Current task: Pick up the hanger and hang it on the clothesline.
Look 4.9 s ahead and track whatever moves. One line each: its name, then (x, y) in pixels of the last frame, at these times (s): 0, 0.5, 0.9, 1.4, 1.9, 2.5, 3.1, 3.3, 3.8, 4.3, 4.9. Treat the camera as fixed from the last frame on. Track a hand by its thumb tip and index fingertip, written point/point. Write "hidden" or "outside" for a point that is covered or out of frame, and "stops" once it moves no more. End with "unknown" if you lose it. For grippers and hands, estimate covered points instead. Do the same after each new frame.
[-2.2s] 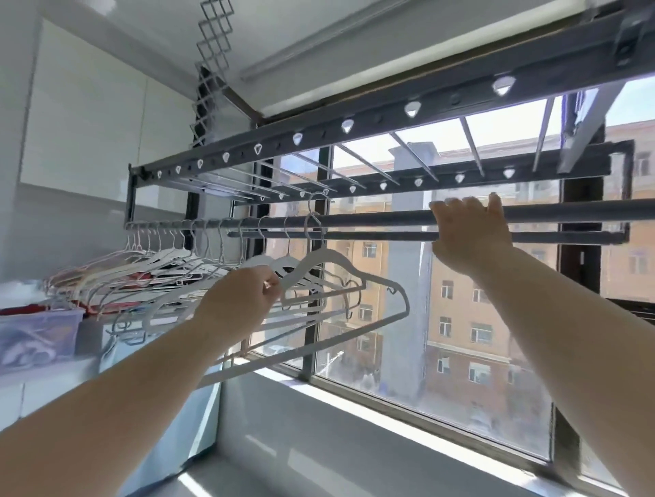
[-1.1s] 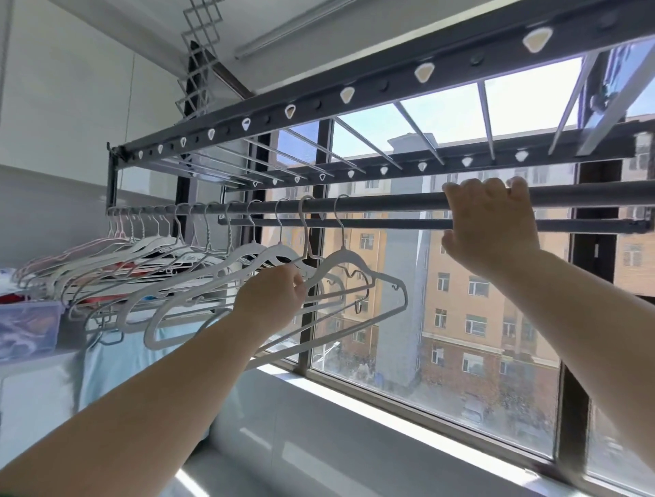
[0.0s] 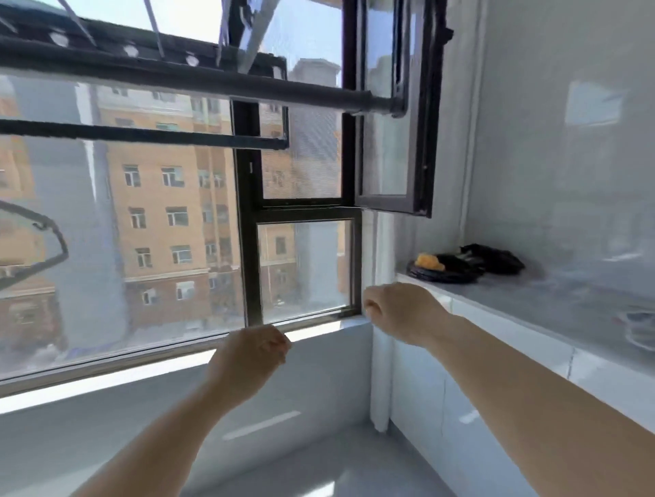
white plastic hanger: outside outside outside outside outside (635, 315) (640, 284) (627, 287) (618, 296) (533, 317) (288, 331)
left hand: (283, 345)/(294, 352) (492, 334)/(510, 339) (583, 345)/(601, 348) (637, 331)/(620, 324) (627, 330)/(621, 330) (597, 315)/(610, 316) (599, 298)/(609, 295) (586, 294)/(597, 291) (555, 296)/(572, 294) (512, 295)/(522, 301) (242, 309)/(243, 337)
right hand: (370, 295)/(368, 304) (591, 345)/(587, 351) outside outside outside outside outside outside outside (540, 278)/(558, 285) (322, 281)/(309, 257)

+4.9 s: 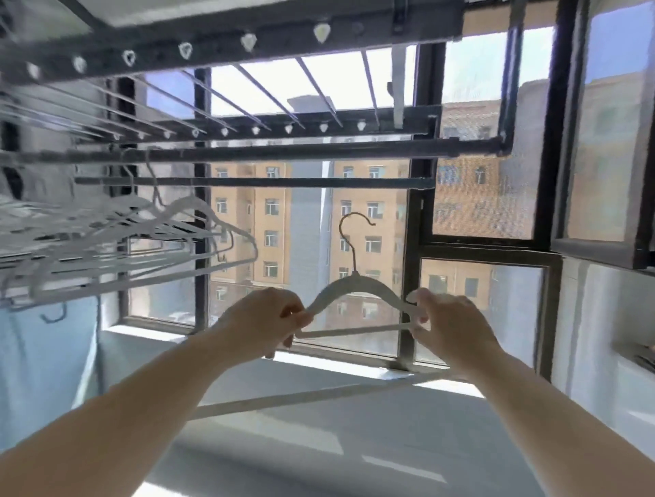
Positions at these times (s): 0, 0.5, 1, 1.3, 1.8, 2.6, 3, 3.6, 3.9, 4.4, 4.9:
white plastic hanger: (353, 343) (183, 262) (212, 226) (228, 242) stops
left hand: (315, 312)/(305, 329) (151, 241)/(139, 255) (185, 199)/(181, 215) (204, 220)/(200, 235) (206, 220)/(199, 234) (385, 322)/(396, 332) (576, 441)/(601, 449) outside outside unknown
right hand: (405, 314)/(400, 289) (295, 207)/(281, 186) (305, 166)/(303, 143) (298, 168)/(292, 140) (293, 171)/(288, 138) (444, 317)/(432, 278) outside unknown

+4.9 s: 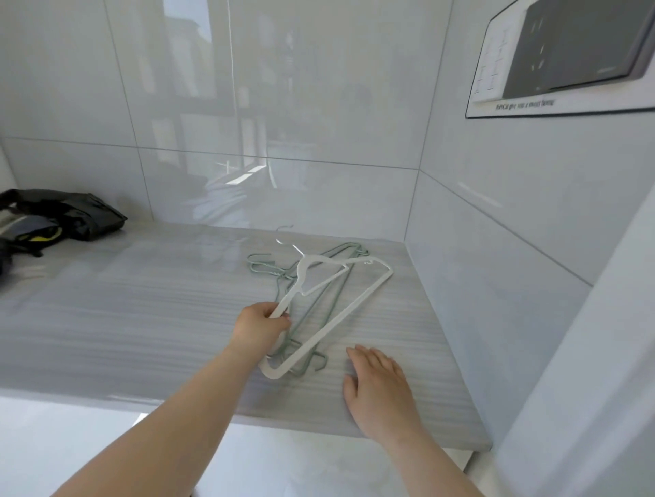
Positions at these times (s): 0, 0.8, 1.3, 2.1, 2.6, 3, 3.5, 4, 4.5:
white plastic hanger: (322, 300) (290, 315) outside hidden hidden hidden hidden hidden hidden
left hand: (287, 319)/(291, 316) (174, 368)/(201, 359) unknown
right hand: (348, 372)/(343, 346) (341, 358)/(344, 304) outside/(108, 420) unknown

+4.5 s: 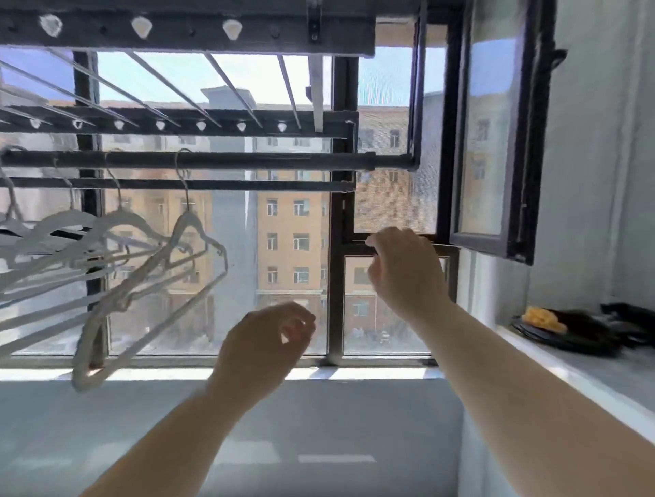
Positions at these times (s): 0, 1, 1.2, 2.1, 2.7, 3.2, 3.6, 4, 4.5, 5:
green wire hanger: outside outside outside outside outside outside (544, 395) (344, 372) (237, 307) (218, 254)
left hand: (318, 317)/(326, 330) outside outside outside outside outside (551, 382)/(555, 392) (330, 366)/(327, 370) (176, 307)/(176, 333) (180, 239)/(183, 262)
right hand: (379, 256)/(372, 242) outside outside outside outside outside (625, 337)/(599, 327) (401, 315)/(387, 310) (286, 244)/(276, 229) (313, 169)/(305, 143)

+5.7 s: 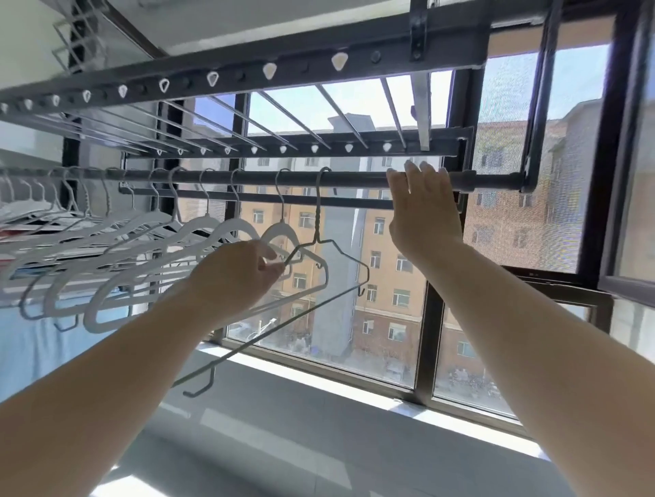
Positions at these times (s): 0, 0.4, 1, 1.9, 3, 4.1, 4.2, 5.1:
green wire hanger: hidden hidden hidden hidden hidden outside outside (305, 299)
left hand: (286, 258)/(280, 251) (368, 344)/(378, 343) outside unknown
right hand: (401, 204)/(392, 160) (471, 303)/(458, 260) outside unknown

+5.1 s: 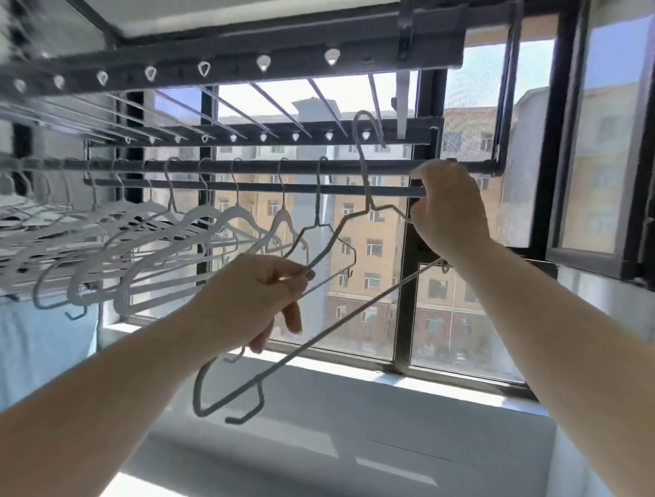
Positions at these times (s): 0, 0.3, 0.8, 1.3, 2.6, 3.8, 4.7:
green wire hanger: (312, 261) (312, 261) (312, 261) (312, 261) (310, 268) (310, 276) (288, 285)
green wire hanger: (353, 261) (367, 239) (364, 255) (364, 260) (342, 281) (343, 296) (339, 286)
left hand: (305, 274)/(325, 273) (336, 246)/(348, 247) (340, 261)/(350, 263) (342, 271)/(348, 273) (243, 346)/(240, 334) (279, 338)/(281, 312) (183, 354)/(191, 369)
right hand: (427, 199)/(415, 173) (425, 182)/(414, 153) (420, 190)/(414, 168) (418, 195)/(412, 164) (296, 346)/(314, 297) (339, 377)/(348, 341) (338, 389)/(323, 350)

